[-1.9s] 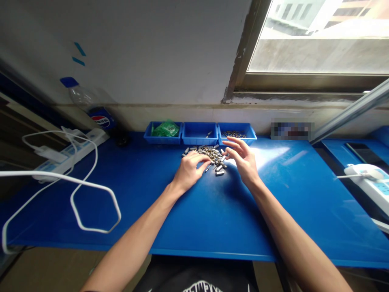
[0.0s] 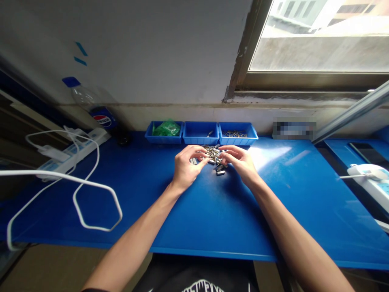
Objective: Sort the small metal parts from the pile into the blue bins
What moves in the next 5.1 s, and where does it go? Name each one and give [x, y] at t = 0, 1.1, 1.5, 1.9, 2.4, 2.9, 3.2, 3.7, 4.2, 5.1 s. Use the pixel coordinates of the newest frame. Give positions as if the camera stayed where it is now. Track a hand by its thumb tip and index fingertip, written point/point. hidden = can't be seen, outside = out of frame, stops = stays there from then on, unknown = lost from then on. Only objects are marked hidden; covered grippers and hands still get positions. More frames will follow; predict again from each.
left hand: [210, 159]/[207, 153] [215, 170]/[215, 171] [217, 172]/[218, 169] [217, 167]/[222, 160] [211, 167]/[211, 168] [209, 161]/[209, 162] [209, 161]/[209, 162] [207, 165]/[208, 166] [209, 160]/[211, 161] [209, 161]/[210, 158]
right hand: [221, 153]/[219, 149] [224, 151]/[227, 136] [225, 150]/[224, 141] [225, 150]/[223, 143] [225, 150]/[224, 144] [220, 155]/[218, 153] [217, 159]/[216, 158] [232, 146]/[231, 134] [231, 147]/[228, 141] [215, 162]/[215, 160]

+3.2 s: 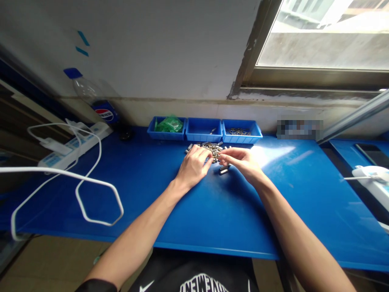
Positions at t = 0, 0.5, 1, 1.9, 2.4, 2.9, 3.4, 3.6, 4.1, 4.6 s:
short silver metal cylinder: hidden hidden hidden hidden hidden hidden hidden hidden [216, 157] [213, 127]
small metal pin: hidden hidden [212, 157] [216, 159] [232, 145] hidden hidden hidden hidden hidden
right hand: [221, 157]/[219, 156] [236, 144]/[235, 132] [235, 144]/[232, 138] [219, 160]/[218, 158] [232, 146]/[232, 144] [239, 146]/[238, 143] [228, 152]/[226, 148] [231, 150]/[229, 146] [219, 158]/[217, 155] [217, 132]/[217, 126]

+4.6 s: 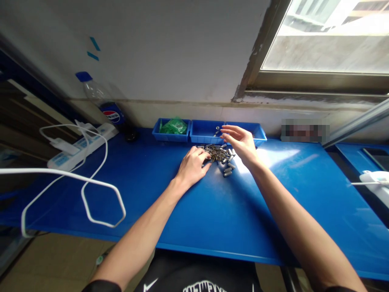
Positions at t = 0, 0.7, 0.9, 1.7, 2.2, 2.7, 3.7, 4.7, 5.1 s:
short silver metal cylinder: [218, 129] [204, 130] stops
small metal pin: hidden hidden hidden hidden hidden hidden hidden [226, 149] [234, 143]
left hand: [210, 164]/[211, 159] [216, 156]/[213, 156] [214, 155]/[213, 158] [220, 151]/[219, 151] [202, 157]/[207, 157] [220, 151]/[222, 146] [205, 152]/[211, 152] [228, 153]/[223, 151] [217, 152]/[217, 152]
right hand: [222, 134]/[222, 128] [235, 148]/[233, 145] [236, 149]/[234, 146] [231, 151]/[230, 148] [239, 147]/[242, 134] [231, 152]/[230, 144] [233, 149]/[235, 138] [228, 154]/[226, 149] [235, 147]/[236, 141]

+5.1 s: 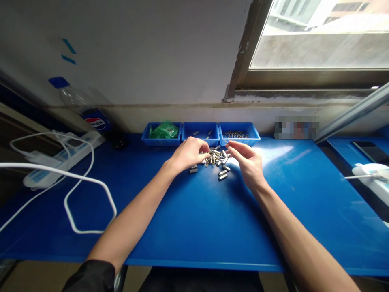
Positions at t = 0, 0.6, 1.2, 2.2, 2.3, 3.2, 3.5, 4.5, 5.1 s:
small metal pin: hidden hidden hidden [228, 147] [233, 134] hidden hidden hidden hidden
small metal pin: hidden hidden hidden hidden hidden [210, 149] [219, 152] hidden hidden
left hand: [211, 155]/[210, 155] [203, 156]/[210, 154] [204, 154]/[210, 154] [205, 156]/[209, 155] [204, 155]/[208, 155] [209, 151]/[214, 147] [218, 153]/[214, 144] [206, 155]/[206, 158] [214, 152]/[214, 146]
right hand: [229, 150]/[229, 142] [228, 150]/[229, 141] [228, 151]/[227, 144] [231, 149]/[228, 146] [233, 148]/[233, 138] [228, 151]/[227, 146] [222, 155]/[221, 149] [228, 151]/[230, 141] [226, 152]/[225, 147]

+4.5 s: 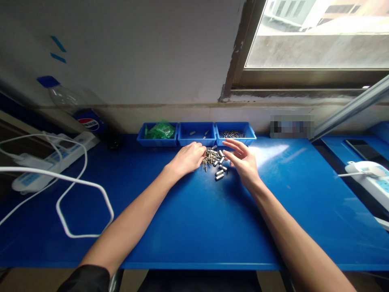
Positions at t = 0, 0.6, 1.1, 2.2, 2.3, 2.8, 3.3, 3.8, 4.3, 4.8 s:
small metal pin: hidden [209, 149] [217, 152] hidden hidden hidden hidden hidden hidden hidden
small metal pin: hidden hidden hidden hidden hidden hidden hidden [210, 156] [217, 152] [230, 133]
left hand: [203, 156]/[202, 158] [209, 152]/[210, 147] [210, 160]/[210, 152] [201, 159]/[208, 155] [200, 158]/[207, 154] [203, 158]/[206, 155] [201, 166]/[205, 168] [208, 158]/[210, 159] [220, 154]/[214, 150] [203, 167]/[204, 164]
right hand: [223, 151]/[225, 141] [221, 153]/[221, 147] [218, 155]/[217, 153] [223, 151]/[223, 142] [223, 151]/[223, 143] [223, 151]/[222, 144] [222, 152]/[221, 146] [223, 152]/[221, 146] [219, 156]/[218, 151] [229, 148]/[233, 135]

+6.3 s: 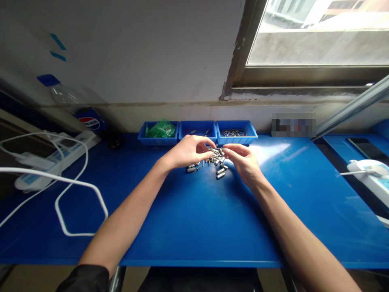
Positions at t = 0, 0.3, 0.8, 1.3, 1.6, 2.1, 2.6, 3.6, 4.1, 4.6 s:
small metal pin: hidden hidden [210, 160] [215, 149] [217, 150] [225, 144] hidden hidden hidden hidden
small metal pin: hidden hidden hidden hidden hidden hidden hidden hidden [207, 155] [213, 147]
left hand: [213, 156]/[217, 152] [199, 166]/[203, 166] [207, 162]/[212, 162] [217, 151]/[213, 150] [218, 149]/[213, 150] [206, 156]/[208, 153] [202, 158]/[207, 150] [205, 159]/[204, 157] [204, 156]/[209, 148] [210, 148]/[216, 146]
right hand: [224, 151]/[224, 147] [231, 146]/[234, 135] [230, 146]/[230, 142] [220, 156]/[220, 149] [220, 154]/[219, 151] [227, 148]/[228, 140] [226, 149]/[227, 139] [226, 150]/[231, 134] [226, 149]/[227, 138] [221, 153]/[220, 145]

